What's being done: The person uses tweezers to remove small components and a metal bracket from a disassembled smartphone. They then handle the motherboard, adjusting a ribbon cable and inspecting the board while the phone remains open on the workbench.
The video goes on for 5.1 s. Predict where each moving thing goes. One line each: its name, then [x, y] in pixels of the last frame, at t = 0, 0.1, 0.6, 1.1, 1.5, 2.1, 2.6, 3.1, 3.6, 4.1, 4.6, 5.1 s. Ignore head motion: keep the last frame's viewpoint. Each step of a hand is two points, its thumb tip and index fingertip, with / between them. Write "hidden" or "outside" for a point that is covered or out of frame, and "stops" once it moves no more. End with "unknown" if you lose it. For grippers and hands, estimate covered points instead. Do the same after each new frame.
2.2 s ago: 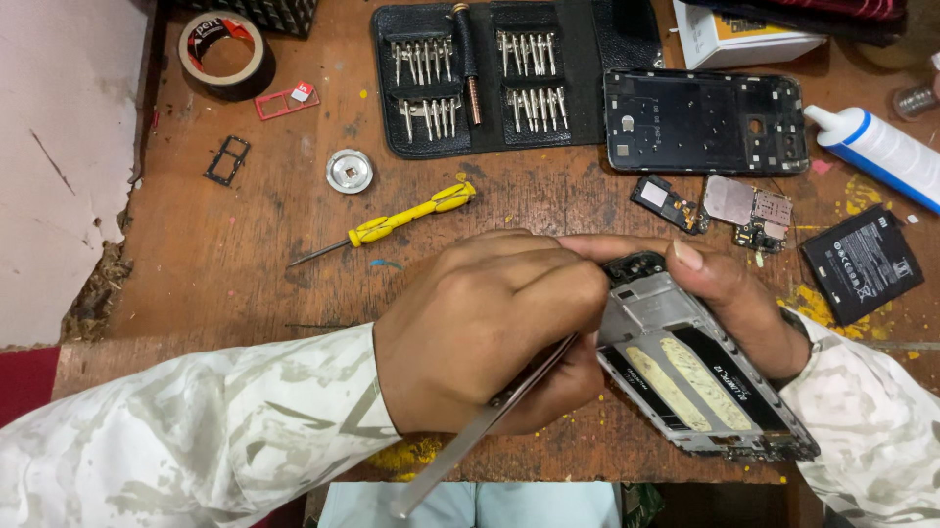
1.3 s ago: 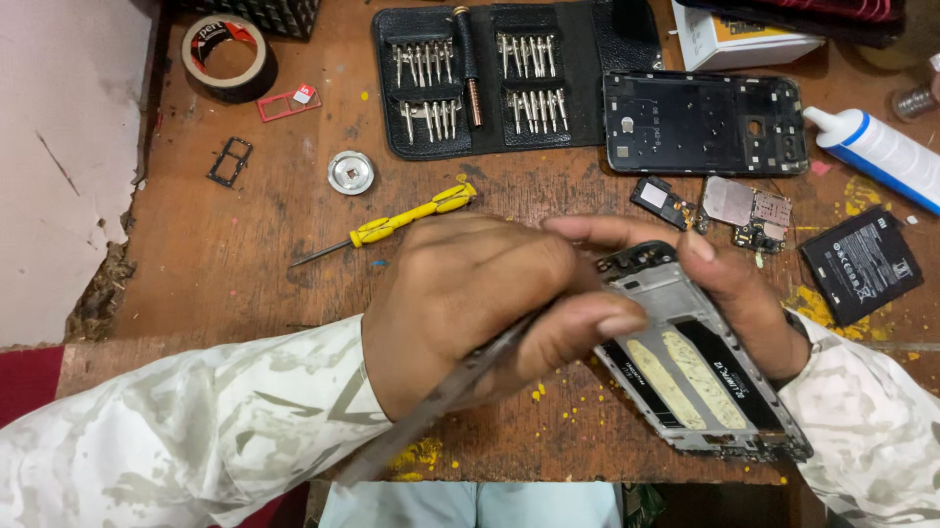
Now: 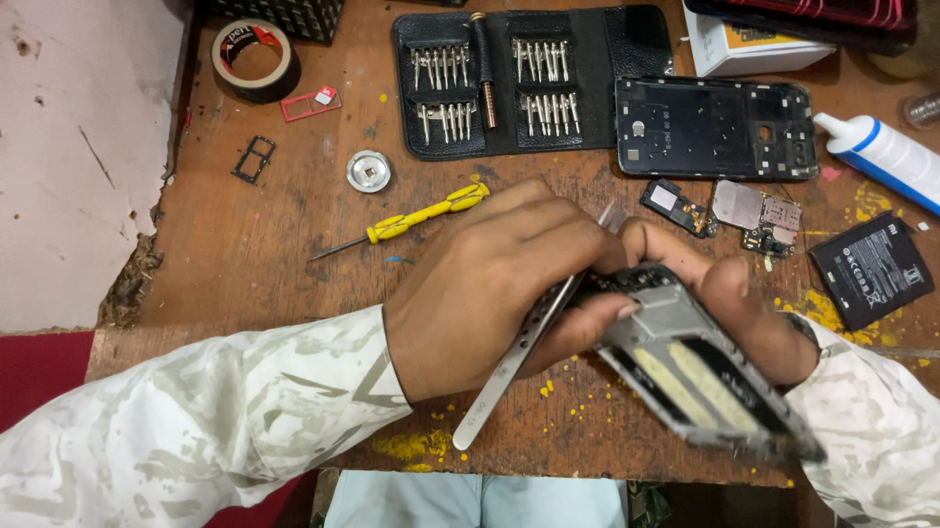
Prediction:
opened smartphone chassis: [693, 364] [694, 341] [682, 323] [687, 327] [688, 328] [679, 341] [682, 348] [683, 349] [685, 341] [687, 351] [685, 362] [688, 346]
metal tweezers: [535, 329] [528, 309] [516, 302] [509, 306] [509, 306] [498, 310] [502, 316] [484, 305] [487, 303] [485, 309] [484, 310] [492, 283]
left hand: [621, 310]/[618, 254] [617, 292]/[607, 244] [620, 269]/[603, 233] [599, 266]/[601, 243] [595, 270]/[597, 250] [596, 294]/[592, 257] [592, 286]/[584, 264] [573, 266]/[594, 263] [586, 267]/[609, 261] [584, 285]/[594, 266] [581, 292]/[593, 284] [554, 237]/[563, 191]
right hand: [747, 248]/[608, 268] [746, 262]/[604, 278] [732, 274]/[587, 302] [728, 271]/[583, 310] [728, 274]/[580, 307] [714, 294]/[582, 293] [703, 304]/[573, 282] [720, 309]/[567, 279] [725, 295]/[570, 293] [726, 315]/[575, 284] [710, 321]/[567, 282] [747, 314]/[586, 256]

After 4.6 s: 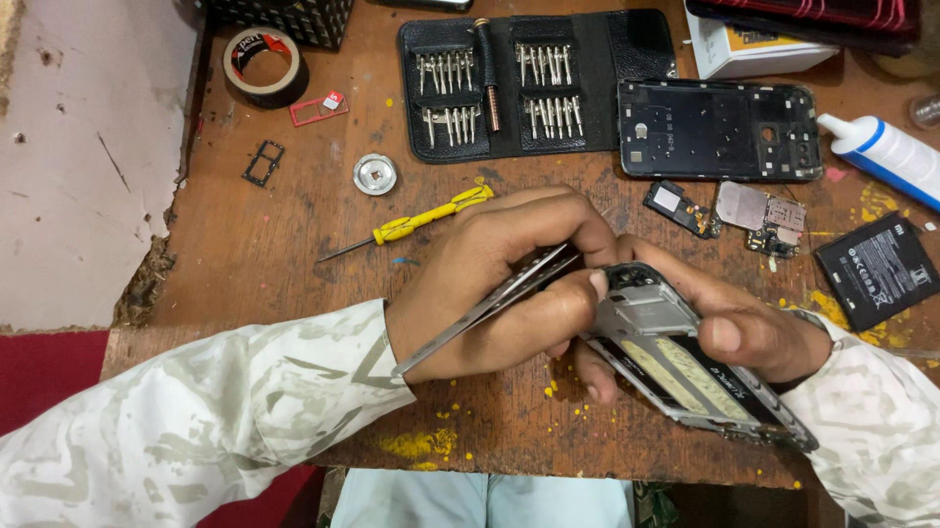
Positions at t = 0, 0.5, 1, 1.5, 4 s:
opened smartphone chassis: [686, 359] [690, 344] [701, 347] [703, 359] hidden
metal tweezers: [488, 308] [495, 281] [514, 370] stops
left hand: [582, 290]/[594, 283] [555, 236]/[564, 191] [581, 329]/[577, 310] [591, 333]/[596, 301] [593, 308]/[586, 291]
right hand: [711, 318]/[570, 282] [747, 311]/[589, 256] [761, 317]/[590, 237] [749, 324]/[587, 248] unknown

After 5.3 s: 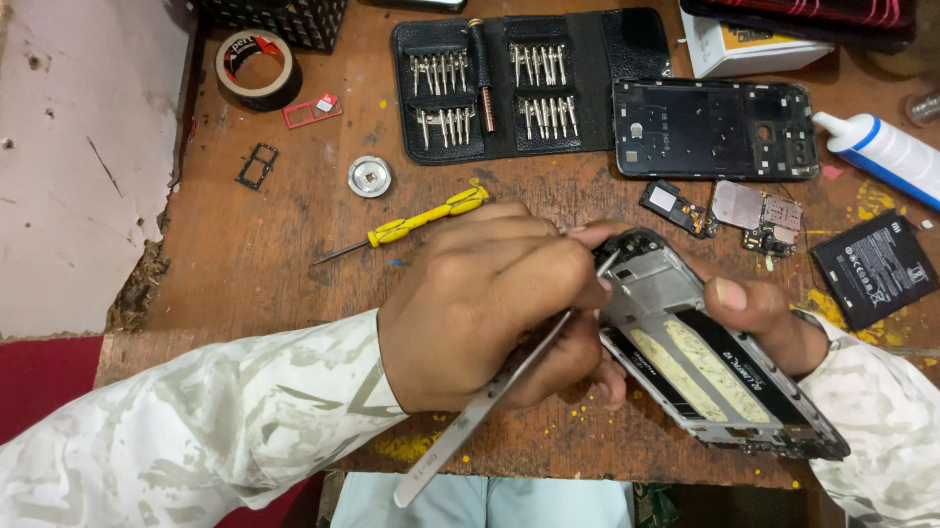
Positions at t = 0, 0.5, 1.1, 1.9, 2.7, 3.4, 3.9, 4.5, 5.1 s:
opened smartphone chassis: hidden hidden [703, 351] [703, 352] [746, 381] [789, 368] [738, 368] [771, 402] [741, 292]
metal tweezers: [513, 373] [511, 367] [522, 384] [529, 371] [542, 410] [610, 387] [552, 406] [572, 370] [490, 202]
left hand: [584, 327]/[576, 294] [583, 321]/[577, 291] [600, 337]/[584, 306] [607, 320]/[576, 306] [619, 367]/[713, 304] [664, 331]/[742, 283] [627, 330]/[708, 287] [691, 372]/[720, 270] [617, 177]/[598, 188]

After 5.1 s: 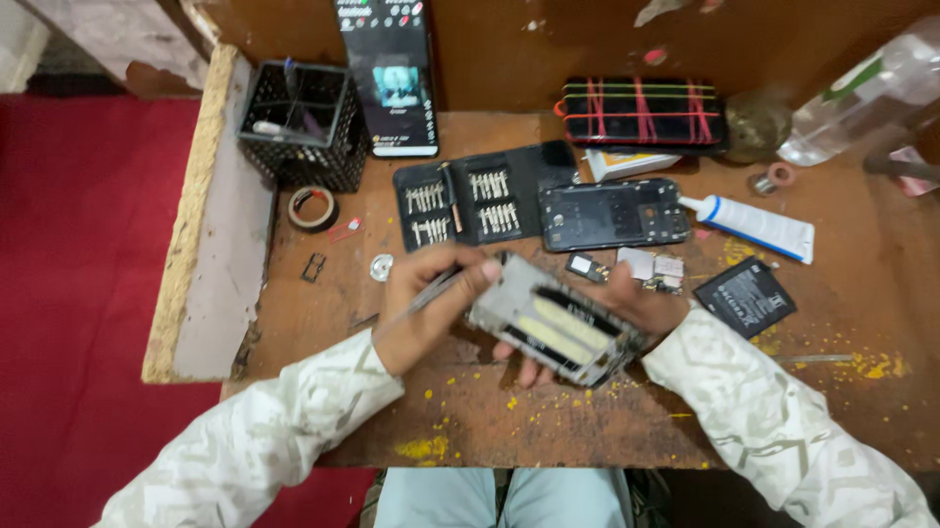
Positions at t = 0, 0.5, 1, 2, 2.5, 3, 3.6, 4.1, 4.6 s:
opened smartphone chassis: [555, 321] [550, 315] [554, 338] [556, 269] [555, 277] [545, 335] [552, 341] [556, 328] [558, 333]
metal tweezers: [436, 289] [427, 311] [437, 333] [398, 289] [400, 297] [422, 316] [435, 329] [437, 340] [452, 335]
left hand: [490, 274]/[491, 276] [491, 284]/[494, 258] [495, 303]/[483, 290] [472, 269]/[466, 263] [471, 273]/[463, 267] [494, 296]/[492, 283] [476, 295]/[483, 272] [485, 310]/[473, 303] [492, 308]/[489, 294]
right hand: [631, 269]/[506, 284] [592, 273]/[505, 307] [585, 309]/[506, 330] [627, 299]/[548, 265] [675, 246]/[544, 237] [626, 266]/[509, 302] [558, 267]/[500, 337] [563, 254]/[499, 320] [559, 259]/[503, 330]

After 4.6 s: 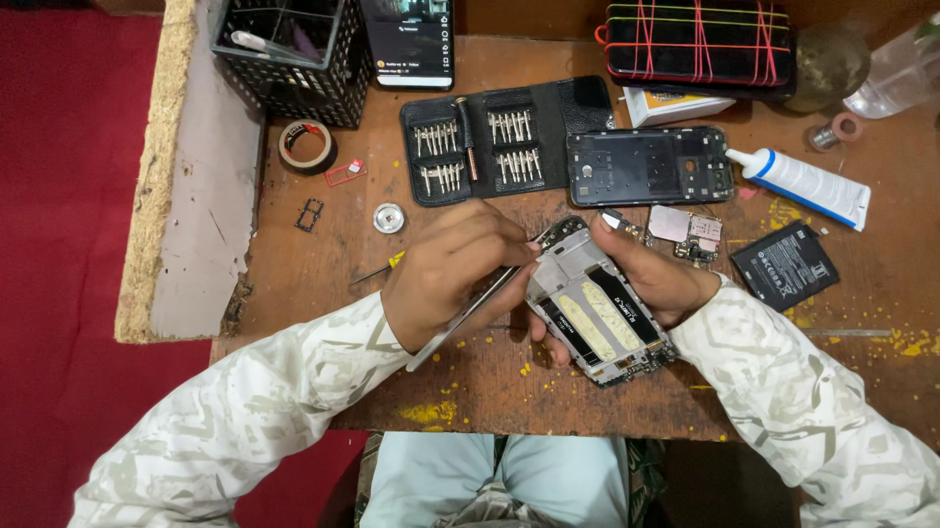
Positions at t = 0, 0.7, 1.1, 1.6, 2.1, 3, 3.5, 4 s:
opened smartphone chassis: [593, 304] [600, 308] [602, 308] [604, 311] [602, 313] [599, 325] stops
metal tweezers: [476, 305] [475, 304] [477, 319] [481, 326] [481, 322] [480, 350] [468, 342] [465, 339]
left hand: [523, 274]/[523, 258] [522, 273]/[525, 257] [530, 279]/[525, 269] [531, 285]/[533, 272] [530, 284]/[529, 272] [519, 311]/[516, 290] [513, 309]/[506, 294] [514, 309]/[505, 294]
right hand: [601, 217]/[528, 297] [609, 231]/[536, 305] [621, 232]/[537, 305] [634, 246]/[545, 323] [630, 250]/[551, 334] [611, 284]/[555, 353] [608, 278]/[548, 343] [610, 275]/[553, 341]

